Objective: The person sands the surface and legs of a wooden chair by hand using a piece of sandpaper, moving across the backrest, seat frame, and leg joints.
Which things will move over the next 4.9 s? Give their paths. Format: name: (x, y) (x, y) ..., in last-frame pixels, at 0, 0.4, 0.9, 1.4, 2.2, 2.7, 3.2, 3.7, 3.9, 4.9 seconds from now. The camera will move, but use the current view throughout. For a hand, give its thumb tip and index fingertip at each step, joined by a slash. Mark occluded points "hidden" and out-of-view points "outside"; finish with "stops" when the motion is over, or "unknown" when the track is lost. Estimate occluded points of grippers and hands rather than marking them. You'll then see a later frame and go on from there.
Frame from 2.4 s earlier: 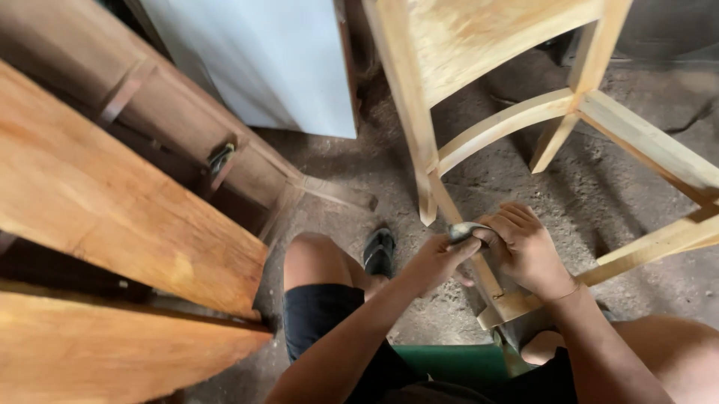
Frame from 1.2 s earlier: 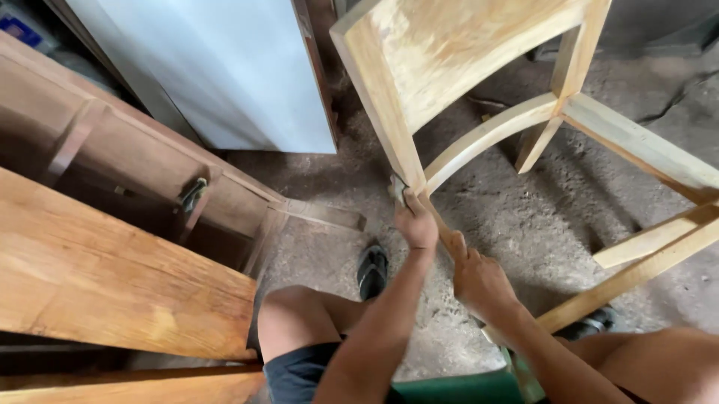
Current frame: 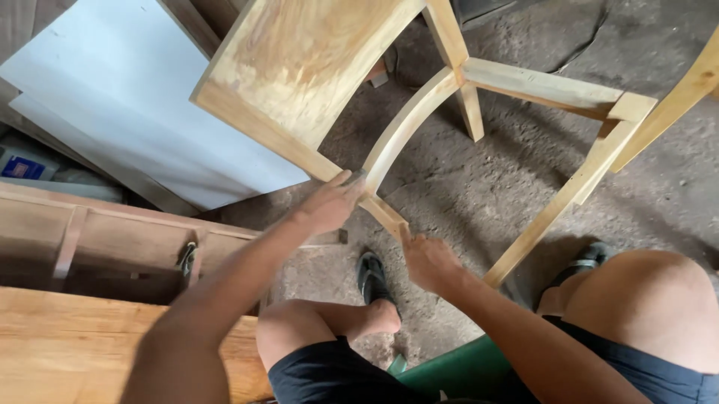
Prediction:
unfinished pale wooden chair frame: (404, 121) (410, 119) (420, 114) (389, 116) (389, 116) (398, 106) (395, 104) (387, 103) (386, 106) (391, 110)
folded piece of sandpaper: (355, 180) (359, 178) (323, 233) (373, 215) (389, 179) (292, 43) (292, 39) (284, 61) (258, 95) (255, 60)
left hand: (345, 200)/(357, 181) (354, 198)/(365, 174) (327, 234)/(324, 238) (364, 226)/(365, 222) (293, 140)/(290, 120) outside outside outside outside outside/(242, 50)
right hand: (417, 260)/(405, 221) (421, 253)/(408, 217) (396, 249)/(403, 213) (389, 215)/(384, 210) (398, 185)/(388, 185) (272, 78)/(266, 46) (273, 76)/(268, 50) (272, 88)/(266, 70) (256, 114)/(247, 82) (263, 94)/(246, 67)

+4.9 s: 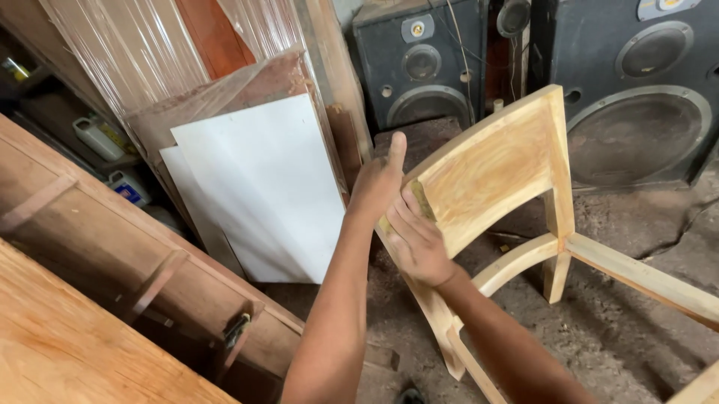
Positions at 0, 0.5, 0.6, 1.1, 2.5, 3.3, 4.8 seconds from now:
folded piece of sandpaper: (411, 204) (468, 181) (414, 222) (514, 137) (466, 187) (479, 151) (550, 260)
left hand: (402, 137)/(396, 190) (429, 151)/(406, 182) (430, 151)/(408, 186) (437, 162)/(404, 182) (442, 164)/(407, 163) (444, 168)/(404, 169) (423, 170)/(402, 167)
right hand: (407, 229)/(402, 207) (437, 207)/(438, 179) (429, 212)/(424, 187) (480, 157)/(473, 162) (462, 206)/(464, 186) (459, 172)/(460, 154) (572, 255)/(561, 263)

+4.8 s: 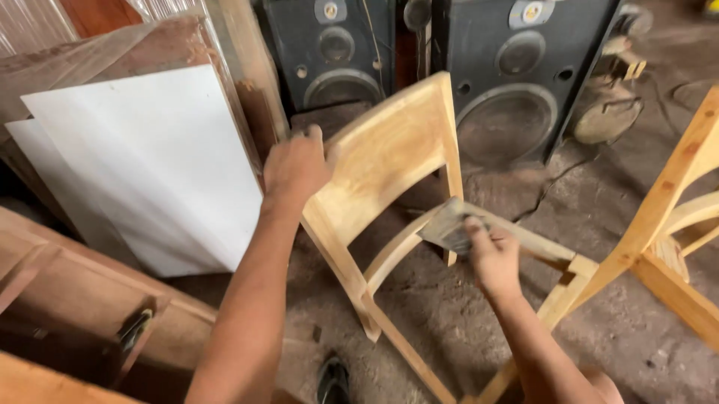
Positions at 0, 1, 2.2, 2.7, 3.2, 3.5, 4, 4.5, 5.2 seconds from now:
unfinished pale wooden chair frame: (404, 240) (455, 231) (439, 228) (435, 225) (425, 232) (423, 241) (424, 232) (428, 230) (432, 237)
folded piece of sandpaper: (448, 227) (472, 264) (417, 146) (416, 144) (417, 156) (420, 147) (473, 113) (413, 143) (409, 147)
left hand: (338, 147)/(317, 145) (446, 256)/(447, 253) (395, 121)/(357, 129) (396, 120)/(357, 128) (391, 123)/(354, 145) (387, 127)/(354, 147) (381, 128)/(351, 134) (390, 125)/(354, 144) (396, 134)/(354, 135)
right hand: (464, 221)/(457, 229) (487, 293)/(469, 243) (407, 137)/(419, 122) (405, 138)/(411, 127) (418, 153)/(429, 138) (416, 143)/(435, 130) (440, 121)/(442, 117) (408, 140)/(416, 130) (403, 146)/(409, 134)

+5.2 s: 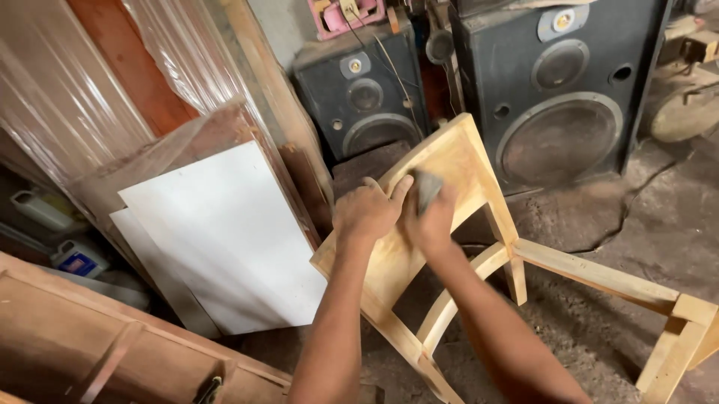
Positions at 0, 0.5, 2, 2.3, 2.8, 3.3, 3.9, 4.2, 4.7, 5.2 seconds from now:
unfinished pale wooden chair frame: (461, 283) (473, 280) (450, 280) (436, 282) (436, 285) (443, 283) (416, 294) (414, 291) (381, 304) (390, 289)
folded piece of sandpaper: (426, 189) (493, 139) (452, 104) (403, 170) (351, 278) (358, 297) (312, 255) (381, 325) (297, 257) (330, 240)
left hand: (406, 182)/(367, 183) (371, 187)/(357, 195) (367, 178)/(351, 183) (351, 168)/(340, 165) (340, 170)/(342, 172) (328, 166)/(356, 192) (337, 264)/(348, 248) (363, 314)/(360, 292) (314, 263)/(300, 247) (347, 250)/(328, 247)
right hand: (419, 188)/(424, 175) (480, 144)/(478, 124) (440, 112)/(450, 112) (399, 177)/(410, 173) (342, 281)/(343, 252) (346, 289)/(344, 263) (314, 267)/(300, 247) (375, 329)/(372, 308) (312, 199)/(326, 198) (329, 201)/(338, 211)

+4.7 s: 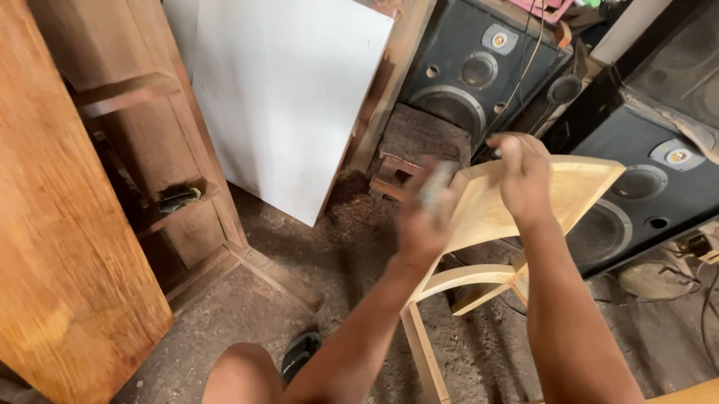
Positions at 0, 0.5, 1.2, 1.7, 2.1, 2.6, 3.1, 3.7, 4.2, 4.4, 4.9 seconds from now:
unfinished pale wooden chair frame: (466, 275) (480, 268) (472, 269) (473, 270) (476, 270) (481, 266) (477, 268) (476, 239) (469, 272) (459, 279) (467, 286)
folded piece of sandpaper: (437, 184) (462, 192) (450, 201) (445, 212) (451, 192) (468, 198) (454, 233) (443, 169) (420, 268) (461, 187) (408, 291)
left hand: (448, 200)/(450, 178) (467, 211)/(459, 197) (458, 222)/(454, 202) (455, 218)/(454, 198) (461, 207)/(460, 184) (466, 215)/(462, 195) (454, 218)/(456, 196) (446, 187)/(452, 180) (424, 259)/(421, 239) (453, 212)/(453, 189) (412, 309)/(421, 292)
right hand: (496, 148)/(486, 156) (493, 160)/(477, 174) (494, 158)/(479, 171) (495, 157)/(479, 168) (492, 157)/(476, 171) (488, 157)/(473, 173) (485, 159)/(470, 172) (487, 147)/(476, 161) (482, 160)/(470, 173) (475, 167)/(464, 176) (481, 161)/(470, 175)

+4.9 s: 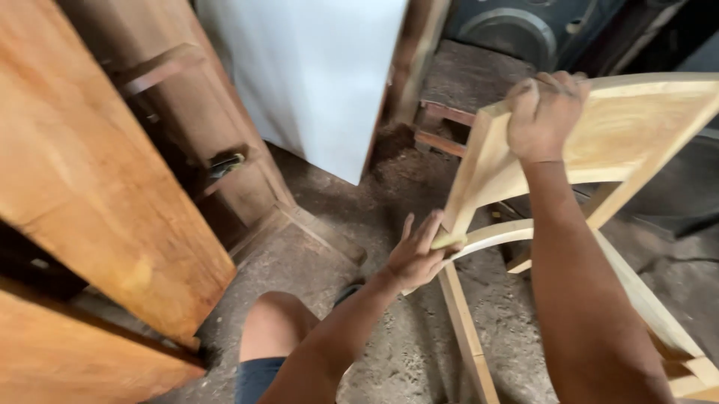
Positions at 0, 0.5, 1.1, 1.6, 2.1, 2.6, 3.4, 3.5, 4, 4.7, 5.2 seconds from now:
unfinished pale wooden chair frame: (503, 232) (541, 242) (543, 225) (540, 253) (545, 253) (544, 246) (562, 253) (563, 248) (551, 260) (545, 255) (553, 249)
folded piece of sandpaper: (445, 240) (420, 225) (630, 294) (623, 315) (627, 263) (522, 103) (570, 132) (631, 125) (580, 134) (659, 193) (684, 204)
left hand: (449, 258)/(458, 241) (425, 214)/(426, 212) (499, 343)/(490, 339) (454, 339)/(434, 307) (572, 34)/(549, 16) outside/(526, 29) (636, 68)/(542, 118) (636, 74)/(537, 121) (579, 94)/(542, 110) (586, 126)/(541, 108) (583, 124)/(540, 110)
right hand: (527, 87)/(513, 107) (527, 184)/(521, 168) (604, 296)/(591, 308) (604, 318)/(612, 296) (619, 253)/(631, 232) (505, 120)/(512, 98) (544, 139)/(559, 111) (568, 136)/(597, 109) (599, 137)/(600, 124) (656, 186)/(690, 171) (672, 202)/(690, 181)

